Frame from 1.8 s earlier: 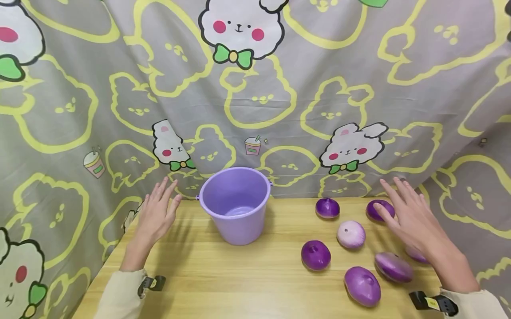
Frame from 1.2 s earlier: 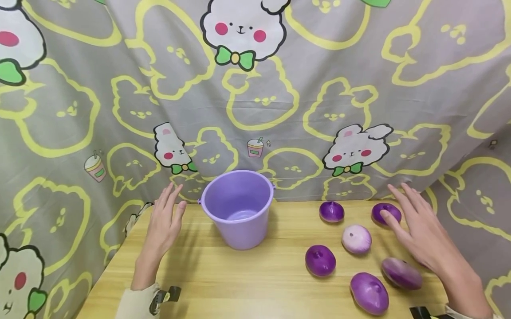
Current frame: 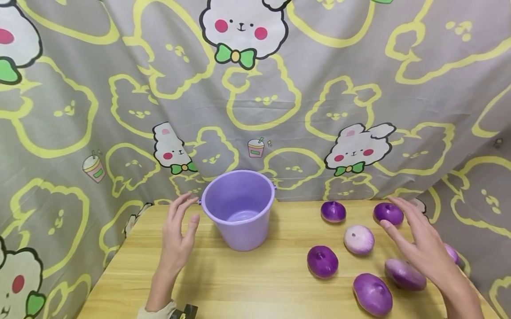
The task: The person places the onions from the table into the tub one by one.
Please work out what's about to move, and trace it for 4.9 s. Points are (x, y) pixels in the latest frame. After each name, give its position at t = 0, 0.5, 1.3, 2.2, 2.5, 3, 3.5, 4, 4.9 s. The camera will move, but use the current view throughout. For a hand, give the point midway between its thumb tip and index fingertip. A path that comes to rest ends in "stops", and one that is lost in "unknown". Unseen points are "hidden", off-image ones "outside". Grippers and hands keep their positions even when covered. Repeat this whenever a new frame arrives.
light purple plastic bucket: (240, 209) (240, 209) (240, 209) (240, 209) (239, 210) (240, 210) (244, 213) (252, 220) (259, 233)
left hand: (196, 209) (209, 214) (220, 219) (228, 226) (228, 226) (228, 228) (231, 231) (235, 239) (242, 259)
right hand: (389, 212) (366, 218) (347, 232) (328, 247) (323, 254) (317, 263) (315, 268) (314, 273) (321, 273)

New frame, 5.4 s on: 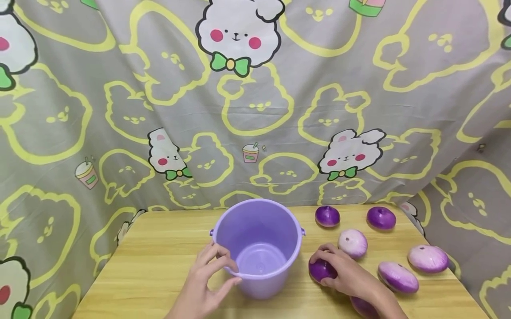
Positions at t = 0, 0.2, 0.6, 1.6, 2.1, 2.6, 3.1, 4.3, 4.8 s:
light purple plastic bucket: (259, 247) (259, 249) (265, 253) (270, 257) (269, 257) (270, 256) stops
dark purple onion: (323, 270) (324, 270) (325, 268) (337, 255) (344, 251) (351, 246) (356, 244) (365, 228) (366, 225)
left hand: (240, 279) (243, 281) (250, 288) (251, 294) (237, 285) (239, 280) stops
right hand: (317, 276) (318, 275) (319, 273) (331, 261) (338, 257) (345, 252) (351, 248) (364, 233) (367, 230)

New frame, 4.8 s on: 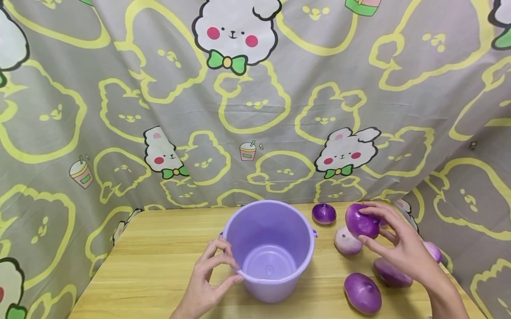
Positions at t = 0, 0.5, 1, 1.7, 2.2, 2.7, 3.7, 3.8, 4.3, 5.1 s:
light purple plastic bucket: (268, 250) (268, 250) (273, 252) (280, 256) stops
dark purple onion: (363, 222) (360, 220) (359, 218) (359, 215) (357, 216) (354, 219) (339, 225) (336, 226) (328, 226) (318, 234)
left hand: (239, 279) (239, 278) (244, 282) (251, 289) stops
right hand: (363, 227) (364, 225) (364, 225) (364, 225) (363, 226) (360, 229) (346, 234) (344, 235) (336, 239) (325, 246)

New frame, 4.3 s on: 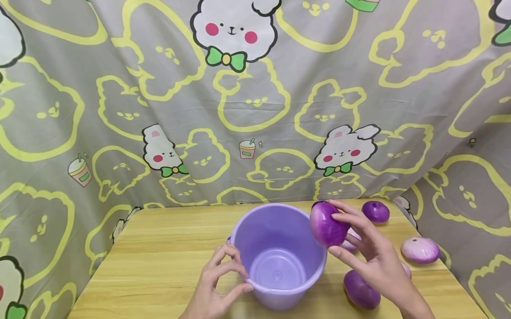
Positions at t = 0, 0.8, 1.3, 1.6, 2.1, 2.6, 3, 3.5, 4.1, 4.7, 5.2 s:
dark purple onion: (329, 224) (319, 232) (313, 237) (306, 241) (297, 248) (297, 247) (297, 247) (270, 264) stops
right hand: (336, 236) (325, 243) (318, 247) (311, 252) (302, 257) (300, 257) (298, 257) (304, 256) (322, 247) (335, 250) (355, 256)

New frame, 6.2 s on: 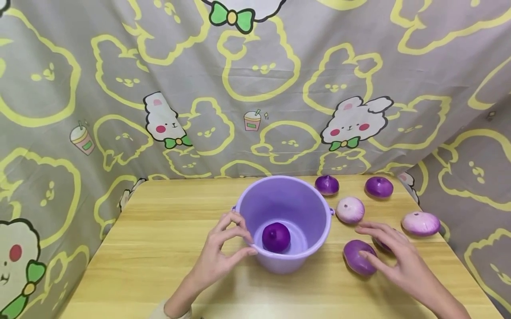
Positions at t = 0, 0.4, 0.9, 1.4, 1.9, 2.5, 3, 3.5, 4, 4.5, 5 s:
purple onion with pale underside: (360, 258) (360, 258) (360, 258) (360, 257) (360, 257) (360, 258) (361, 255) (364, 251) (364, 244) (368, 232) (368, 218)
right hand: (362, 245) (360, 251) (359, 255) (359, 259) (356, 261) (356, 261) (357, 259) (359, 256) (361, 249) (366, 237) (367, 224)

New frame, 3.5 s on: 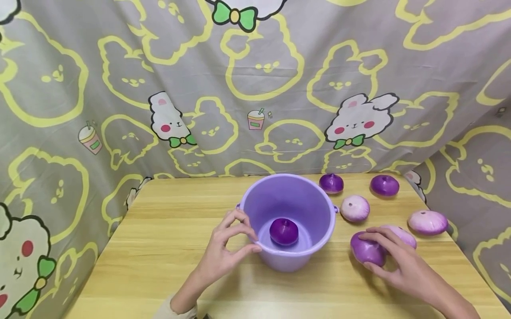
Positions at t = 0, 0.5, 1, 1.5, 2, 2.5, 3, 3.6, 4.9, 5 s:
purple onion with pale underside: (368, 250) (369, 243) (373, 230) (372, 217) (371, 210) (370, 205) (367, 197) (364, 193) (356, 188) (355, 189)
right hand: (364, 254) (366, 248) (371, 236) (371, 222) (370, 213) (369, 209) (368, 203) (366, 199) (361, 197) (360, 198)

